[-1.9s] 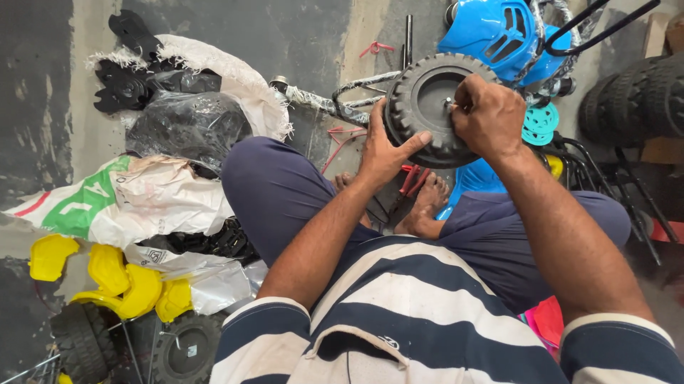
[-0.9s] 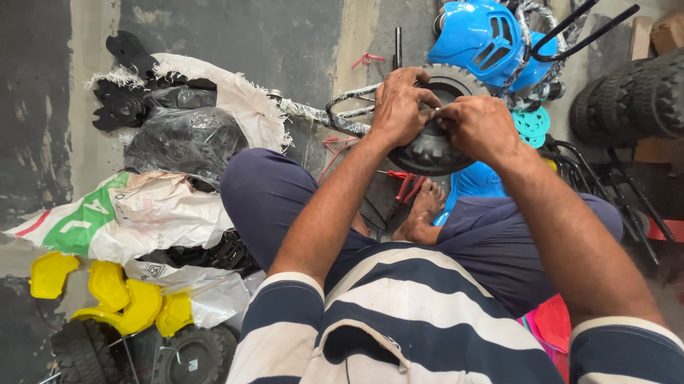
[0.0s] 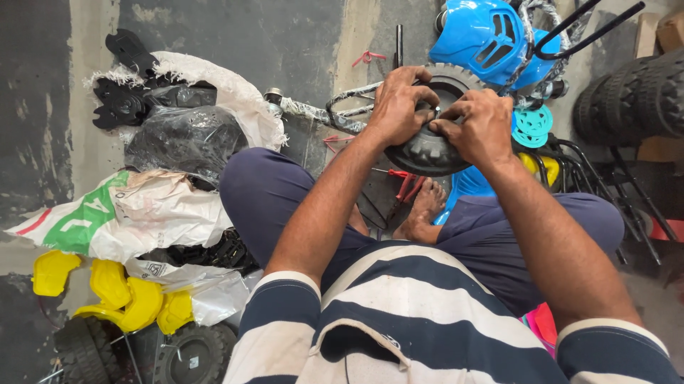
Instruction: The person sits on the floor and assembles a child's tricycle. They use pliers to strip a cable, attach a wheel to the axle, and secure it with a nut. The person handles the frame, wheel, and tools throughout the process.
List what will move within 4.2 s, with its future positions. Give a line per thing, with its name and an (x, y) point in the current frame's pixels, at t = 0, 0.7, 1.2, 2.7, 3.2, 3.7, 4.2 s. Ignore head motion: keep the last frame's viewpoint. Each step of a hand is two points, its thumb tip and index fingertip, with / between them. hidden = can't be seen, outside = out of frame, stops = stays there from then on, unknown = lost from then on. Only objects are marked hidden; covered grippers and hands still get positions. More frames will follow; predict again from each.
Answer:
black treaded wheel: (435, 119) (430, 118) (401, 105) (244, 21) (233, 33) (244, 86) (263, 131)
wrapped metal tricycle frame: (336, 117) (336, 117) (324, 114) (362, 96) (352, 99) (365, 77) (365, 66)
small metal nut: (437, 110) (432, 108) (397, 97) hidden hidden hidden hidden
thin metal axle rod: hidden hidden hidden (405, 176) (376, 165) (415, 107) hidden
left hand: (430, 117)/(434, 106) (419, 114)/(427, 89) (358, 134)/(354, 124) (293, 64)/(307, 65) (285, 57)/(292, 68) (278, 72)/(304, 77) (293, 103)/(318, 83)
right hand: (433, 126)/(444, 115) (428, 116)/(439, 105) (610, 75)/(598, 69) (414, 166)/(395, 177) (377, 166)/(368, 177) (403, 135)/(397, 104) (375, 38)/(357, 47)

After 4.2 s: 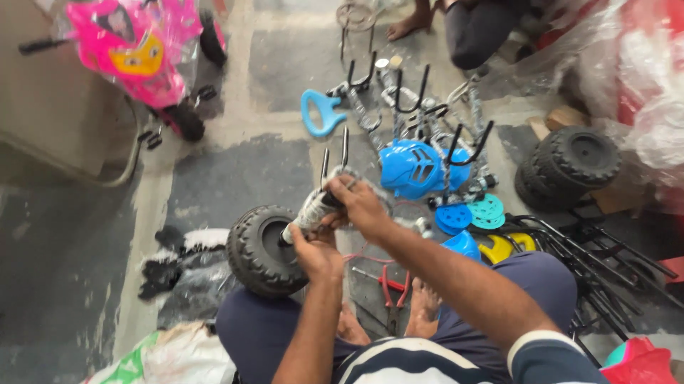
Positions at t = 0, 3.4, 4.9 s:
black treaded wheel: (269, 251) (356, 219) (356, 219)
white sack with green and red print: (166, 358) (196, 301) (193, 299)
left hand: (293, 229)/(310, 213) (220, 324)/(217, 323) (265, 253)/(269, 255)
right hand: (334, 181)/(326, 188) (406, 204)/(402, 200) unknown

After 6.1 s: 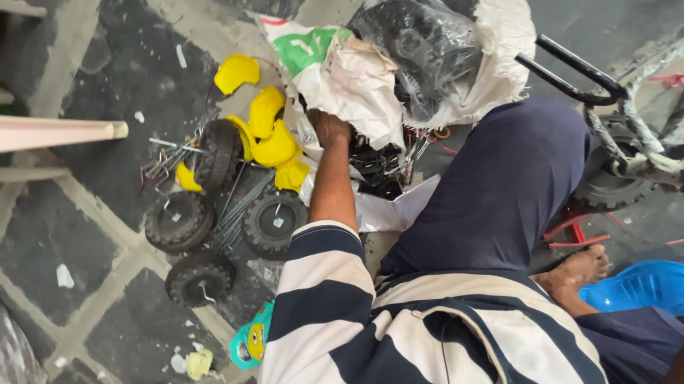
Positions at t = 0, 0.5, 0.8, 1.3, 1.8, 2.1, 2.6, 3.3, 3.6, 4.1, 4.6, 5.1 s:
red-handled pliers: (570, 234) (570, 234) (570, 234) (570, 234) (570, 234) (570, 234) (555, 239) (546, 226) (587, 233) (656, 260) (670, 247) (636, 249)
small black plastic spacer: hidden (335, 109) (342, 115) (490, 130) (515, 133) (528, 135) (545, 137) (564, 155) (573, 163) (612, 186) (608, 189) (603, 185)
left hand: (339, 118)/(330, 118) (346, 107)/(342, 100) (335, 120)/(334, 100) (488, 129)/(492, 117) (607, 146)/(612, 145) (580, 149)/(580, 137) (547, 135)/(555, 124) (544, 150)/(549, 136) (563, 172)/(571, 161) (599, 191)/(608, 179) (597, 192)/(607, 185) (592, 190)/(605, 180)

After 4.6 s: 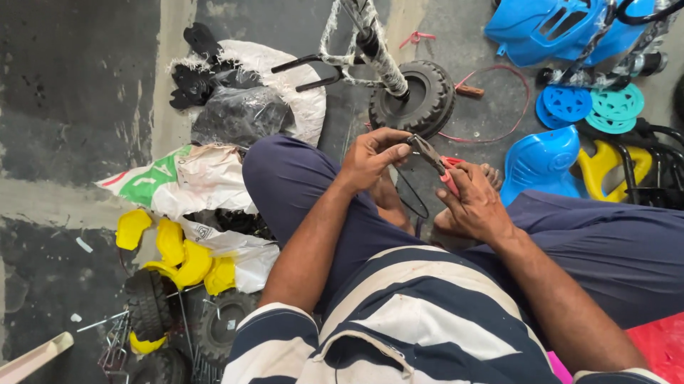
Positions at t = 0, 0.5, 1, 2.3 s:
red-handled pliers: (437, 164) (436, 176) (470, 139) (437, 182)
small black plastic spacer: (411, 140) (407, 139) (392, 130) hidden
left hand: (404, 147)/(411, 136) (402, 148)/(407, 135) (386, 134)/(396, 119) (357, 57)/(341, 35)
right hand: (441, 194)/(445, 165) (436, 209)/(442, 196) (469, 155)/(458, 158) (433, 196)/(442, 191)

